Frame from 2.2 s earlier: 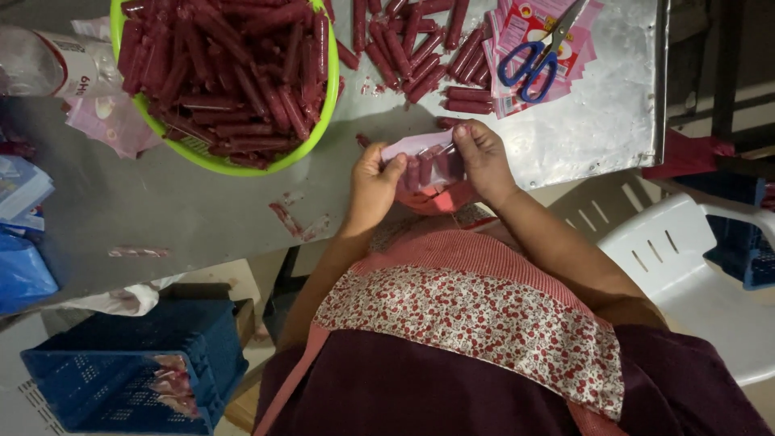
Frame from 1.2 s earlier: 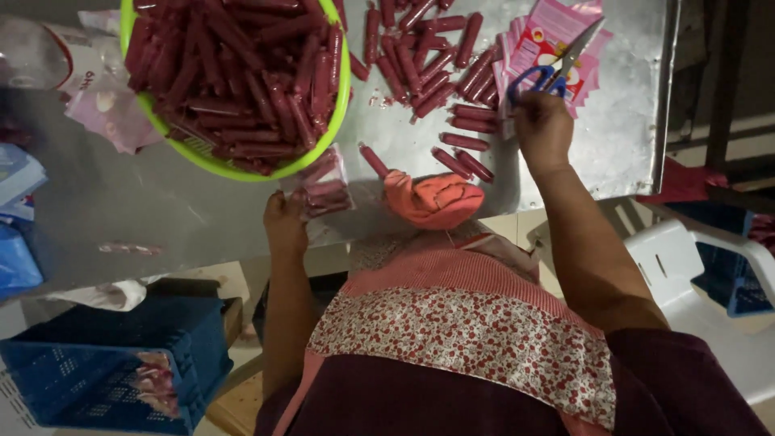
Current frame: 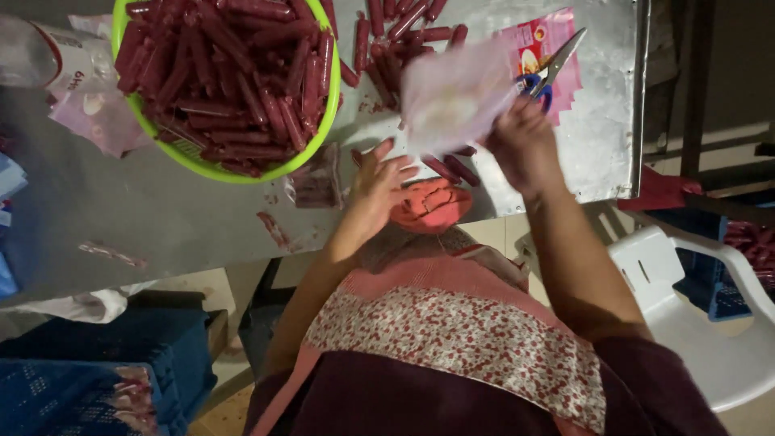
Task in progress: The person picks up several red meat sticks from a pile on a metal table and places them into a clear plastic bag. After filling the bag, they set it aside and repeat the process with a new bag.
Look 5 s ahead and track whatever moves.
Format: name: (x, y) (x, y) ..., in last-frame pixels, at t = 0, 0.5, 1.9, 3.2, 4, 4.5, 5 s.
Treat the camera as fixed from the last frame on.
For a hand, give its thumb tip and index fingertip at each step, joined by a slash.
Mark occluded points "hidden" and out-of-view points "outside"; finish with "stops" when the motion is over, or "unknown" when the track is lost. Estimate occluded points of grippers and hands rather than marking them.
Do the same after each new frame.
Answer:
pink and clear plastic bag: (454, 97) (482, 183) (527, 234) (547, 203) (458, 169) (445, 161) (445, 157)
bunch of red meat sticks: (451, 166) (451, 166) (477, 142) (483, 140) (447, 235) (408, 202) (415, 171)
left hand: (395, 164)/(396, 142) (473, 205)/(486, 194) (458, 180)/(458, 169) (464, 151)/(474, 130) (453, 227)/(447, 208) (434, 201)/(431, 180) (436, 195)/(425, 161)
right hand: (501, 117)/(507, 110) (527, 184)/(497, 191) (545, 230)/(544, 226) (569, 199)/(574, 187) (468, 159)/(460, 151) (441, 164)/(435, 158) (448, 154)/(441, 148)

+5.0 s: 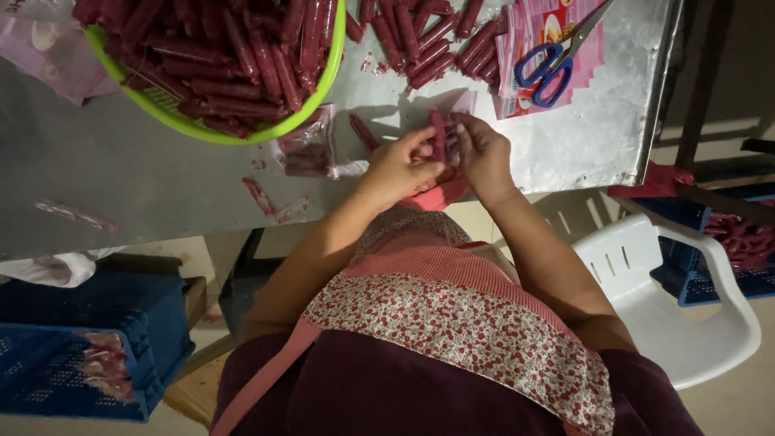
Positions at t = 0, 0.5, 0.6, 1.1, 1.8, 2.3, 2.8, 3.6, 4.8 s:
pink and clear plastic bag: (455, 127) (452, 131) (454, 132) (445, 127) (465, 137) (466, 133) (452, 148) (456, 149) (337, 173)
bunch of red meat sticks: (437, 140) (435, 133) (437, 132) (441, 140) (462, 142) hidden hidden (454, 157) (337, 178)
left hand: (443, 169)/(432, 131) (430, 149)/(424, 131) (420, 154)/(418, 138) (427, 139)/(409, 113) (410, 135)/(405, 120) (465, 157)/(466, 140) (453, 169)/(450, 172) (450, 164)/(452, 120) (307, 170)/(314, 189)
right hand: (460, 125)/(452, 117) (472, 121)/(461, 113) (472, 120)/(461, 113) (454, 128)/(447, 126) (486, 135)/(480, 129) (472, 135)/(469, 124) (442, 164)/(436, 144) (454, 174)/(452, 137) (395, 196)/(390, 181)

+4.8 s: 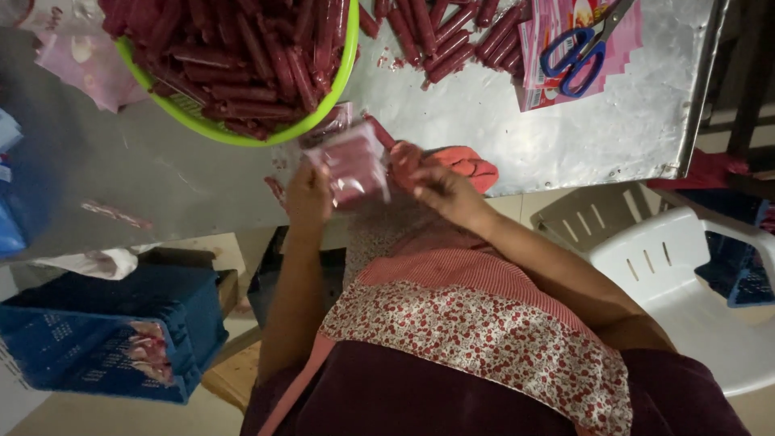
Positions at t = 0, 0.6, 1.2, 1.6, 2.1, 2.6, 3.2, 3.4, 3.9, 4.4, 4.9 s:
pink and clear plastic bag: (351, 167) (337, 142) (332, 137) stops
pink and clear plastic bag: hidden (581, 12) outside (497, 113) (488, 131) (484, 166) (495, 145) (519, 130) (625, 113) (597, 151) (623, 165)
blue-handled scissors: (589, 42) (589, 42) (601, 22) (605, 44) stops
bunch of red meat sticks: (351, 172) (338, 147) (334, 141) stops
red meat stick: (380, 133) (380, 133) (380, 133) (380, 133) (380, 133) (380, 133) (380, 133) (380, 133) (396, 107) (391, 66) (405, 79)
left hand: (322, 164)/(329, 184) (319, 173)/(302, 156) (377, 172)/(369, 147) (472, 129)/(467, 108) (506, 186)/(507, 157) (499, 180)/(492, 153) (479, 157)/(481, 149) (453, 153)/(453, 132) (394, 118)/(389, 99) (379, 64)/(375, 56) (394, 77)/(398, 71)
right hand: (410, 189)/(405, 174) (563, 45)/(563, 40) (581, 3)/outside (524, 103)/(528, 87) (497, 148)/(485, 155) (487, 150)/(494, 166) (521, 137)/(523, 147) (553, 132)/(556, 133) (660, 120)/(665, 122) (628, 153)/(634, 145) (664, 158)/(677, 148)

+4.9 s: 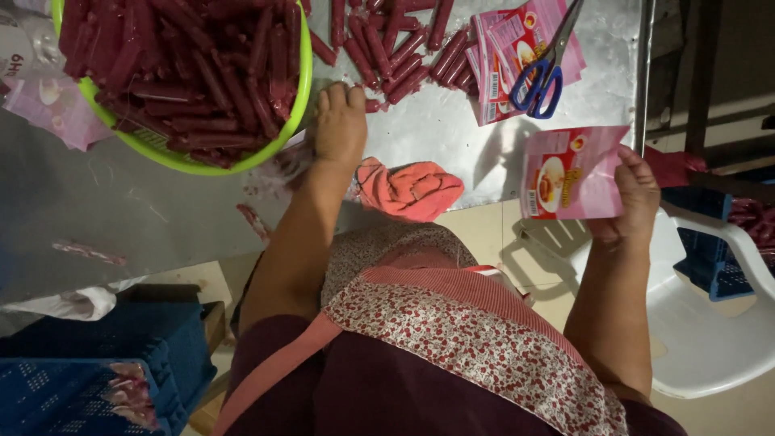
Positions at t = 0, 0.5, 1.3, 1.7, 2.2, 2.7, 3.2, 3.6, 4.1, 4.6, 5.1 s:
pink and clear plastic bag: (574, 172) (533, 185) (487, 183) (474, 192) (462, 168) (467, 158) (453, 162) (471, 159) (526, 107) (439, 135) (420, 124)
bunch of red meat sticks: (404, 78) (406, 46) (411, 54) (414, 69) (412, 74) (405, 72) (406, 77) (411, 85) (387, 77) (365, 69) (397, 145)
left hand: (355, 104)/(358, 99) (418, 75)/(430, 57) (414, 77)/(425, 45) (409, 87)/(422, 56) (396, 80)/(409, 66) (393, 66)/(393, 34) (400, 82)/(403, 54) (406, 99)/(410, 78) (403, 95)/(404, 71) (374, 90)/(365, 56) (404, 179)/(406, 149)
right hand: (609, 163)/(619, 153) (568, 171)/(568, 164) (516, 167)/(512, 159) (496, 172)/(493, 165) (487, 151)/(483, 144) (493, 143)/(491, 137) (481, 151)/(481, 146) (502, 149)/(501, 144) (549, 116)/(544, 94) (450, 122)/(443, 113) (423, 121)/(415, 113)

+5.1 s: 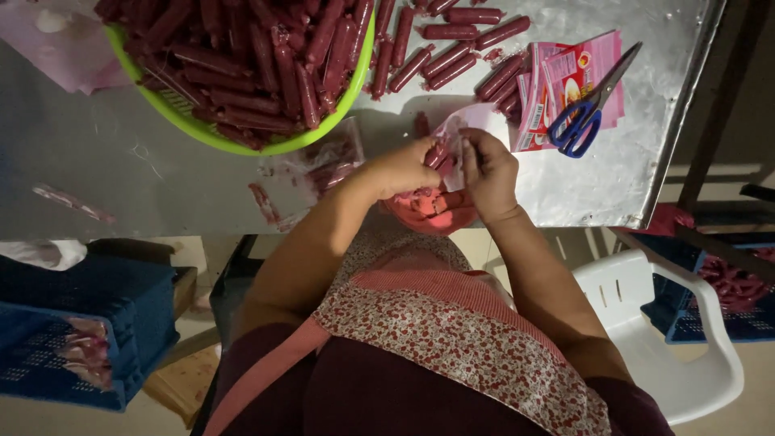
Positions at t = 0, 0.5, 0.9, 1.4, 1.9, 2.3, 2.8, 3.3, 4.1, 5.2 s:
pink and clear plastic bag: (465, 143) (452, 140) (460, 152) (510, 148) (552, 162) (511, 168) (486, 176) (503, 187) (512, 169) (503, 177)
bunch of red meat sticks: (434, 157) (444, 158) (448, 179) (500, 176) (535, 177) (507, 185) (482, 195) (500, 205) (511, 186) (498, 194)
red meat stick: (421, 125) (421, 125) (421, 125) (441, 128) (452, 129) (456, 145) (473, 171) (519, 180) hidden hidden
red meat stick: (452, 70) (452, 70) (452, 70) (452, 70) (452, 70) (452, 70) (452, 70) (456, 67) (447, 156) (404, 144)
left hand: (436, 194)/(441, 163) (431, 167)/(449, 148) (446, 167)/(458, 161) (499, 145)/(528, 127) (452, 147)/(444, 116) (449, 158)/(449, 134) (456, 188)/(463, 159) (451, 86)/(453, 50) (454, 182)/(454, 157) (408, 156)/(404, 131)
right hand: (469, 141)/(462, 131) (468, 144)/(460, 140) (466, 167)/(465, 153) (522, 158)/(511, 123) (619, 146)/(547, 137) (580, 145)/(507, 135) (552, 155)/(485, 143) (568, 175)/(499, 161) (591, 154)/(501, 138) (543, 166)/(503, 141)

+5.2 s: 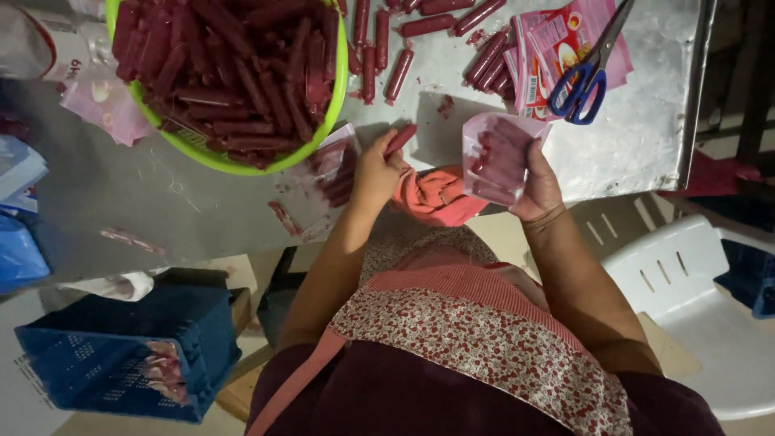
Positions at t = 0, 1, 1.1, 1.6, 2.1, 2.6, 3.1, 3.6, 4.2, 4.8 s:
pink and clear plastic bag: (500, 157) (396, 170) (355, 160) stops
pink and clear plastic bag: hidden hidden hidden hidden (563, 33) (536, 57) (493, 138) (488, 141) (513, 187) (545, 189)
bunch of red meat sticks: (496, 176) (396, 181) (355, 168) stops
red meat stick: (398, 142) (420, 115) stops
left hand: (402, 153)/(396, 129) (402, 165)/(405, 162) (370, 161)/(375, 164) (330, 174)/(309, 158) (364, 182)/(363, 167) (418, 170)/(417, 149) (477, 143)/(471, 132) (497, 193)/(502, 152) (515, 189)/(511, 173) (533, 113)/(520, 83)
right hand: (534, 138)/(494, 121) (502, 133)/(480, 130) (510, 127)/(500, 122) (531, 104)/(535, 101) (543, 58)/(540, 58) (551, 64)/(547, 65) (528, 118)/(535, 109) (495, 165)/(493, 173) (514, 158)/(518, 178) (570, 182)/(569, 185)

